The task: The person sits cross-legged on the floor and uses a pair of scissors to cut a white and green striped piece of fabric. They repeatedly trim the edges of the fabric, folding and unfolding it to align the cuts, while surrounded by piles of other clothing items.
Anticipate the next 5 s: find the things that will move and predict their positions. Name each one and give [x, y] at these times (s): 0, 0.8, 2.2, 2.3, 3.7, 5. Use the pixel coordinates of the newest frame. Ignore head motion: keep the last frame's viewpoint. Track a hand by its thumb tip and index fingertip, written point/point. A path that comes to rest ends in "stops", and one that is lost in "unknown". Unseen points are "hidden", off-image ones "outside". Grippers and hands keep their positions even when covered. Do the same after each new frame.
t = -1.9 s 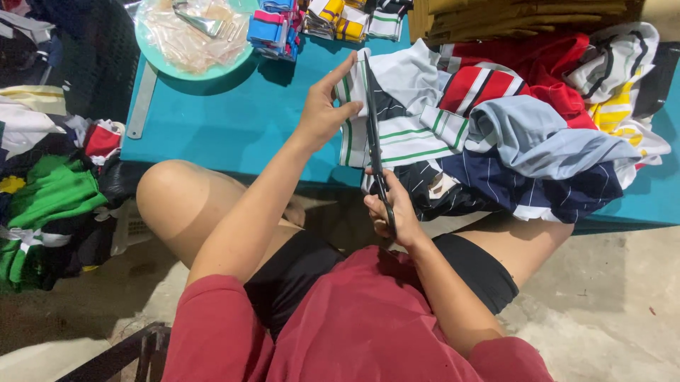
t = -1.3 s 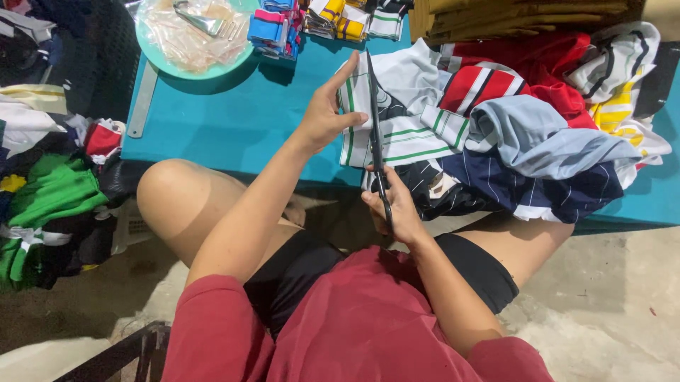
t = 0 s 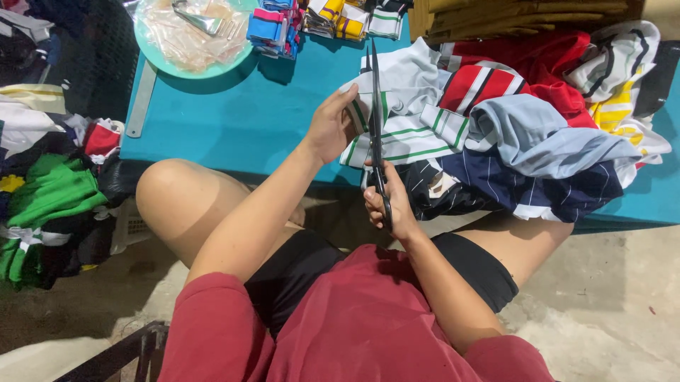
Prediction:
black scissors: [377, 149] [380, 143] [438, 106] stops
short white strip with green stripe: [358, 115] [361, 122] [363, 129] [363, 129] [378, 152] [370, 107]
left hand: [359, 88]/[364, 83] [366, 99]/[362, 92] [369, 120]/[359, 121] [366, 117]/[355, 120] [381, 145]/[397, 110] [314, 76]/[323, 80]
right hand: [366, 190]/[364, 165] [363, 182]/[371, 157] [389, 145]/[379, 125] [391, 147]/[379, 123] [381, 155]/[367, 122] [429, 134]/[431, 143]

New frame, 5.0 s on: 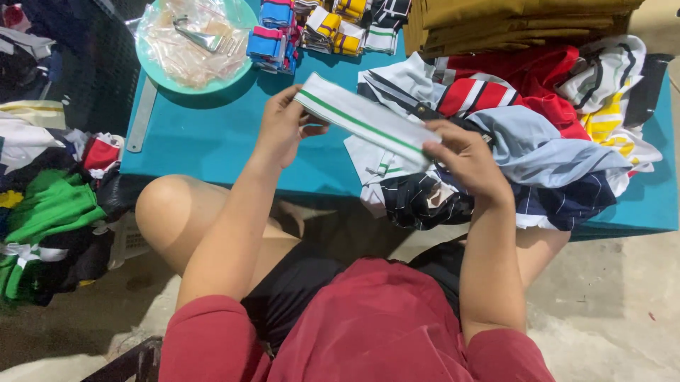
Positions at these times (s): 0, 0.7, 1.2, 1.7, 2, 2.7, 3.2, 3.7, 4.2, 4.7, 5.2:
short white strip with green stripe: [367, 121] [364, 151] [366, 151] [365, 151] [366, 153] [369, 155] [381, 160] [392, 166] [394, 163] [381, 158] [371, 142]
left hand: [311, 92]/[320, 96] [307, 130]/[303, 108] [407, 172]/[404, 163] [403, 161]/[402, 160] [412, 168]/[412, 168] [404, 163]/[403, 164] [342, 147]/[345, 134] [339, 161]/[340, 157] [337, 150]/[335, 146] [321, 149]/[320, 144] [314, 131]/[311, 105]
right hand: [425, 147]/[427, 155] [404, 146]/[401, 147] [409, 173]/[415, 154] [416, 163]/[419, 160] [417, 161]/[415, 162] [414, 173]/[416, 167] [422, 174]/[422, 155] [452, 170]/[452, 154] [447, 167]/[445, 156] [449, 163]/[446, 154] [435, 154]/[437, 137]

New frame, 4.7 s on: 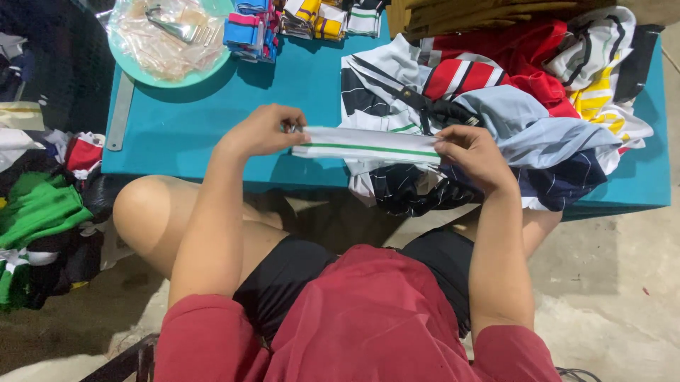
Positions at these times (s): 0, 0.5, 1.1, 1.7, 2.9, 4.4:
short white strip with green stripe: [367, 144] [357, 129] [357, 135] [361, 131] [357, 140] [372, 152]
left hand: [304, 138]/[304, 133] [297, 120]/[293, 93] [297, 130]/[298, 112] [306, 123]/[295, 97] [353, 140]/[353, 121] [357, 155]/[366, 152]
right hand: [437, 147]/[434, 138] [423, 138]/[424, 120] [412, 141]/[422, 132] [424, 133]/[421, 138] [362, 133]/[361, 141] [394, 141]/[394, 142]

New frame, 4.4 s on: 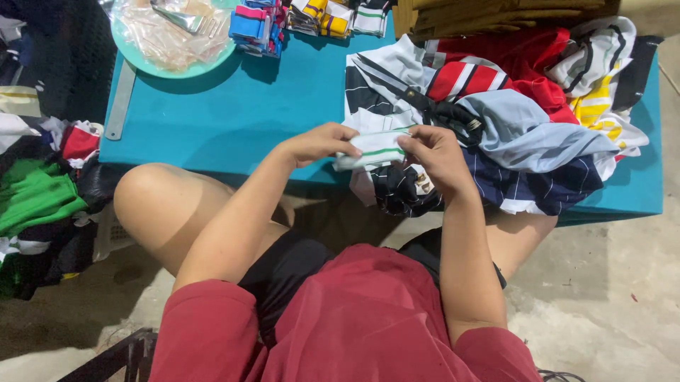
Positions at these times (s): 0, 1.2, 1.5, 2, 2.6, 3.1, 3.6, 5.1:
short white strip with green stripe: [374, 150] [374, 150] [374, 148] [373, 148] [397, 104] outside [366, 11] [382, 14]
left hand: [359, 153]/[367, 150] [375, 142]/[368, 145] [373, 130]/[373, 147] [373, 146]/[373, 141] [340, 131]/[340, 119] [329, 153]/[330, 122] [325, 157]/[324, 132] [420, 165]/[424, 133]
right hand: [396, 139]/[397, 140] [375, 143]/[374, 145] [378, 145]/[377, 149] [384, 148]/[383, 147] [392, 106]/[391, 101] outside [374, 25]/[380, 13] [436, 160]/[443, 138]

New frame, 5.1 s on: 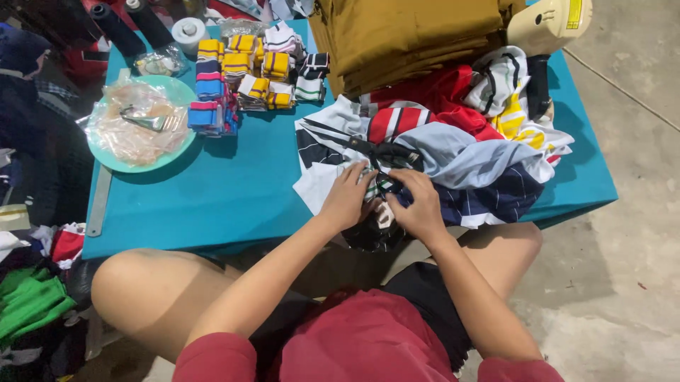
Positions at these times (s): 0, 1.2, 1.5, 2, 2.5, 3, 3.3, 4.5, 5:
black scissors: [363, 149] [402, 124] [421, 117] [414, 122] stops
long white fabric with two green stripes: [342, 185] [361, 170] [351, 174] [326, 170] [343, 171] [370, 152] [396, 150] [317, 148] [322, 155]
left hand: [379, 200]/[376, 171] [365, 188]/[368, 175] [345, 183]/[348, 171] [336, 172]/[331, 170] [332, 181]/[323, 156] [322, 202]/[322, 193] [308, 208]/[297, 209] [335, 190]/[334, 157] [349, 199]/[337, 160]
right hand: [388, 194]/[388, 174] [394, 138]/[398, 116] [417, 128]/[424, 116] [344, 185]/[341, 157] [350, 164]/[345, 146] [420, 132]/[422, 100] [469, 115]/[491, 93] [361, 159]/[364, 178] [375, 195]/[377, 197]

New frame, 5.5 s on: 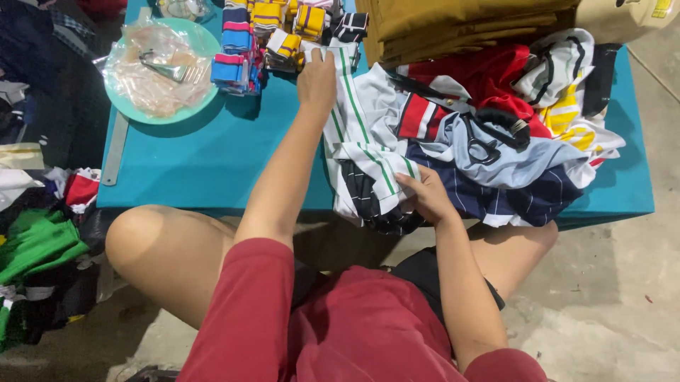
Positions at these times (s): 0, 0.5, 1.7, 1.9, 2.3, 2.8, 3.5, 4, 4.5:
long white fabric with two green stripes: [356, 133] [356, 130] [388, 211] [427, 158] [394, 152] [387, 133] [364, 117] [354, 131] [363, 124]
left hand: [324, 71]/[327, 60] [334, 57]/[334, 57] [378, 233]/[391, 210] [356, 208]/[373, 186] [343, 173]/[329, 170] [338, 193]/[327, 183] [360, 187]/[347, 189] [358, 186]/[355, 185] [375, 171]/[370, 143]
right hand: [397, 176]/[397, 176] [396, 179]/[396, 176] [429, 205]/[411, 223] [525, 114]/[504, 123] [448, 116]/[437, 123] [450, 69]/[442, 62] [364, 17]/[361, 6] [341, 78]/[341, 49] [379, 171]/[378, 171]

